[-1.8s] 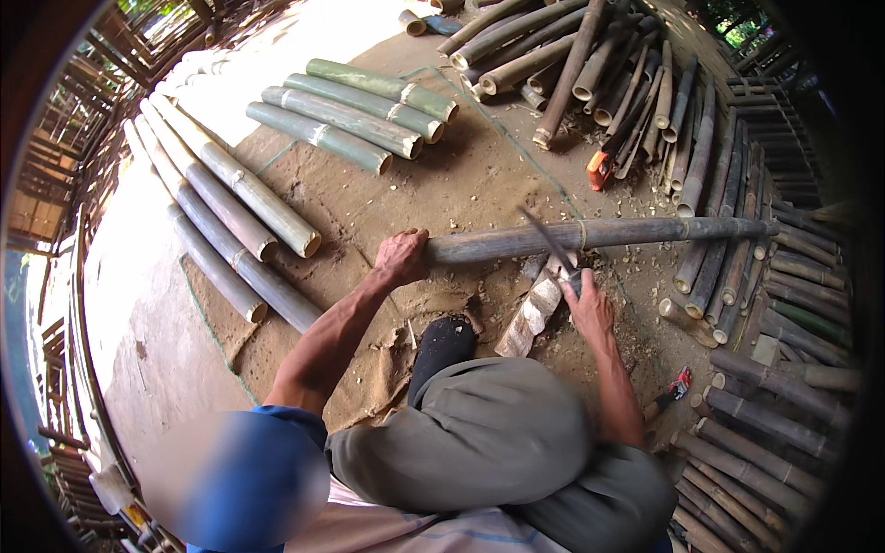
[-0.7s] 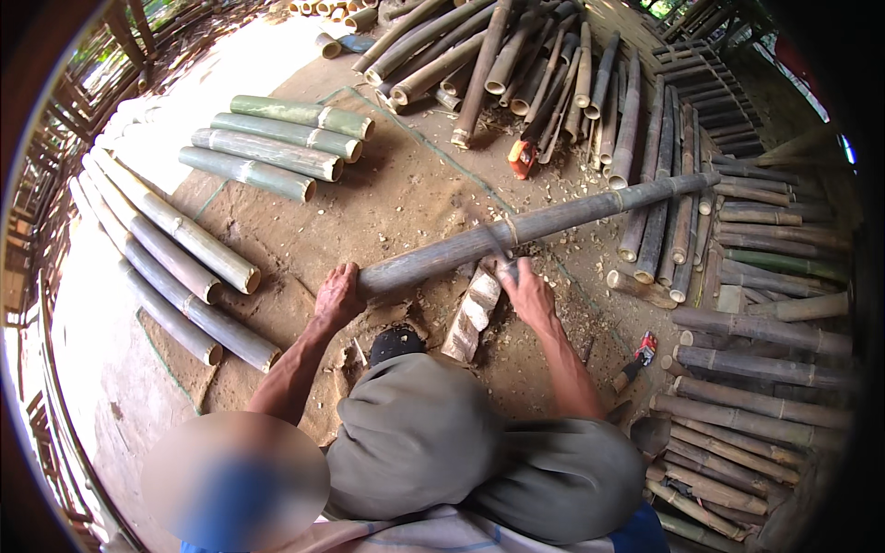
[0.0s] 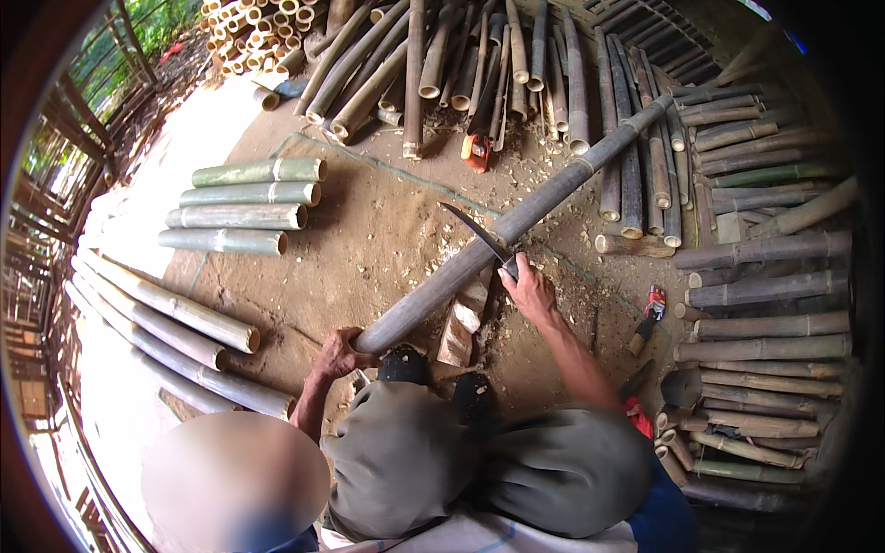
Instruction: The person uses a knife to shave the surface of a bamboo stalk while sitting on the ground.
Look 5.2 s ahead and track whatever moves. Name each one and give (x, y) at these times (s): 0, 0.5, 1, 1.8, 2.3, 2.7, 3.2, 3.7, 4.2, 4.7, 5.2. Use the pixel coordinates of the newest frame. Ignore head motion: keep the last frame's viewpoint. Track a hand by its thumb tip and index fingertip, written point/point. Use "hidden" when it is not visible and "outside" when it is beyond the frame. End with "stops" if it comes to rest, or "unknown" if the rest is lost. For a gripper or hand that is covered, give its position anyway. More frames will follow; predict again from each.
long grey bamboo pole: (523, 218) (516, 214) (517, 213) (571, 202) (605, 156) (685, 57) hidden (515, 55) (280, 199) (264, 276) (309, 270)
long knife with dark handle: (487, 239) (457, 277) (467, 262) (519, 273) (549, 279) stops
left hand: (374, 364)/(365, 341) (371, 357)/(355, 337) (363, 361)/(357, 342) (398, 408)/(382, 375) (437, 384)/(415, 350) (522, 219)/(510, 127) unknown
right hand: (494, 274)/(509, 267) (487, 288)/(500, 282) (491, 282)/(505, 276) (539, 228)/(536, 234) (562, 181)/(567, 180) (620, 116)/(645, 106) (541, 219)/(597, 181) (498, 309)/(520, 273) (550, 316)/(568, 283) (507, 332)/(511, 294) (467, 320)/(474, 291)

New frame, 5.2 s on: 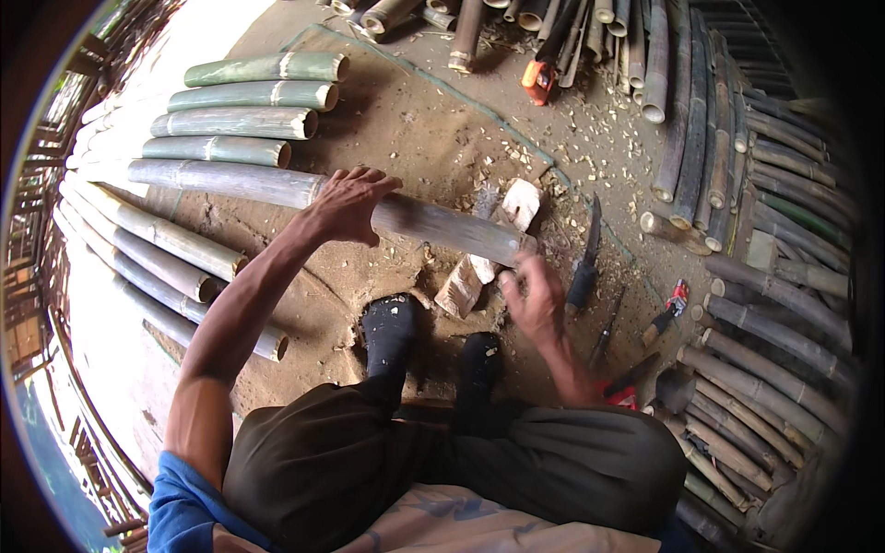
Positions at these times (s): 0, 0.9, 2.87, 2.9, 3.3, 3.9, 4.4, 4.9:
long knife with dark handle: (589, 252) (589, 252) (515, 240) (514, 239) (504, 228) (518, 239) (521, 237) (513, 239)
left hand: (373, 238)/(398, 183) (364, 218)/(370, 193) (365, 234)/(376, 210) (364, 235)/(375, 211) (366, 232)/(375, 207) (369, 231)/(378, 210) (372, 218)/(376, 205) (372, 217)/(377, 196)
right hand: (496, 281)/(512, 250) (459, 328)/(448, 287) (532, 272)/(542, 262) (532, 272)/(542, 262) (531, 269)/(542, 257) (532, 267)/(544, 257) (544, 269)/(552, 263) (533, 265)/(544, 256)

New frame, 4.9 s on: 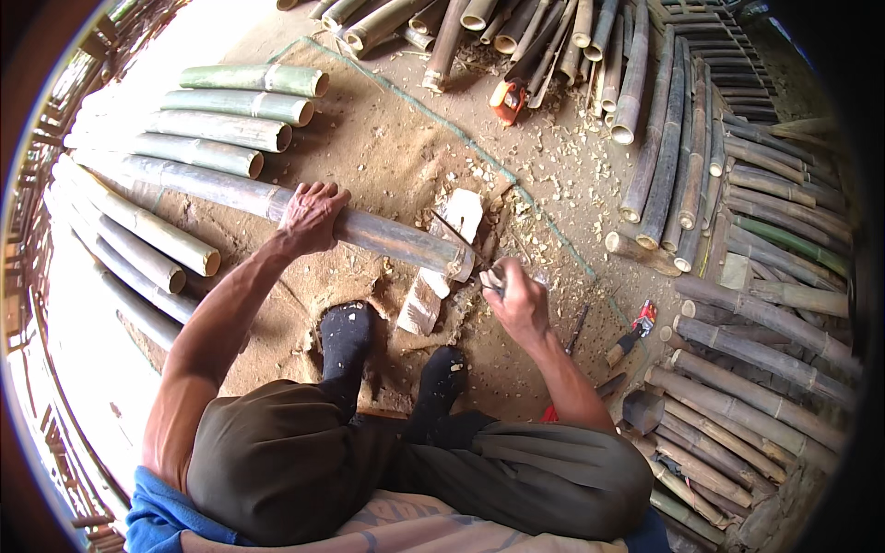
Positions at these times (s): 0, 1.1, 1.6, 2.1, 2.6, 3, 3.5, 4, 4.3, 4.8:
long knife with dark handle: (470, 252) (486, 248) (455, 238) (471, 237) (476, 252) (479, 248) (478, 252) (473, 251) (491, 259) (478, 256)
left hand: (338, 226)/(343, 206) (337, 233)/(341, 214) (329, 239)/(338, 218) (335, 229)/(339, 215) (344, 223)/(344, 212) (332, 253)/(345, 223) (336, 242)/(347, 219) (345, 224)/(346, 217) (351, 220)/(352, 213) (349, 233)/(354, 212)
right hand: (491, 278)/(501, 269) (496, 289)/(511, 282) (475, 283)/(492, 270) (489, 282)/(505, 273) (490, 288)/(505, 280) (490, 287)/(504, 274) (497, 292)/(506, 285) (489, 288)/(504, 279) (506, 290)/(515, 285) (495, 287)/(508, 278)

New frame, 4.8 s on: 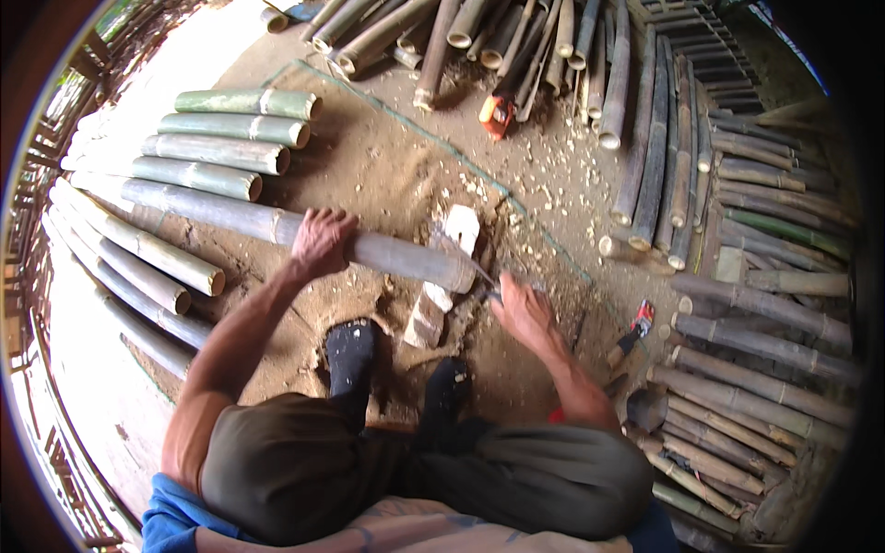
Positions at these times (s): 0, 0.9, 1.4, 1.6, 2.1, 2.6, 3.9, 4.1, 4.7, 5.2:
long grey bamboo pole: (279, 227) (277, 227) (286, 214) (283, 217) (263, 215) (292, 212) (298, 211) (285, 217) stops
long knife with dark handle: (476, 268) (469, 243) (481, 258) (487, 242) (478, 255) (500, 261) (486, 257) (454, 237) (498, 251) (483, 263)
left hand: (349, 251)/(353, 231) (344, 251)/(349, 236) (357, 230)/(358, 216) (353, 232)/(353, 219) (320, 250)/(347, 198) (348, 244)/(352, 224) (351, 227)/(356, 216) (346, 228)/(350, 219) (356, 223)/(359, 216) (350, 231)/(354, 222)
right hand: (493, 297)/(506, 288) (491, 291)/(504, 282) (502, 280)/(514, 273) (501, 282)/(513, 276) (492, 287)/(511, 276) (519, 302)/(535, 290) (497, 287)/(511, 278) (480, 288)/(497, 274) (522, 283)/(530, 277) (494, 287)/(508, 278)

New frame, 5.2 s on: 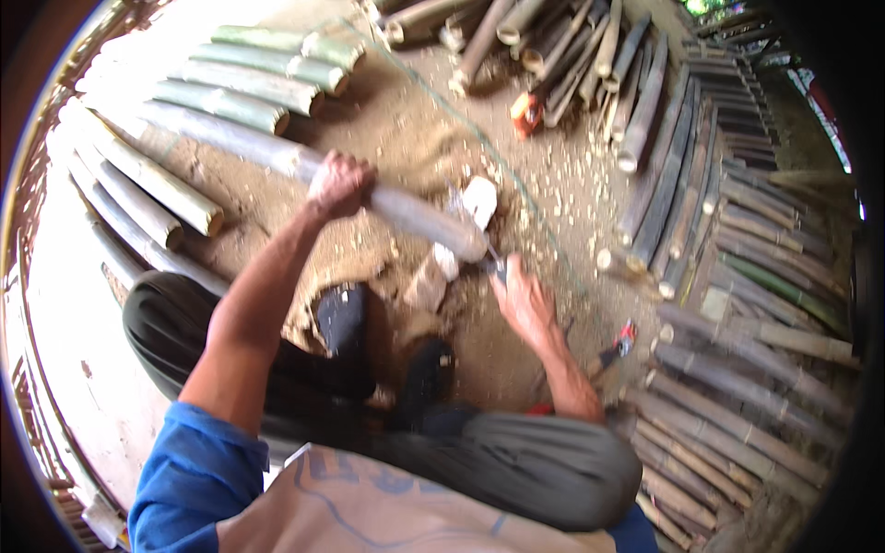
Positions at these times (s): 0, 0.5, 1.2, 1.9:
long knife with dark handle: (489, 249) (477, 233) (493, 240) (476, 217)
left hand: (361, 193)/(367, 185) (358, 185)/(366, 177) (357, 200)/(366, 182) (349, 212)/(361, 193)

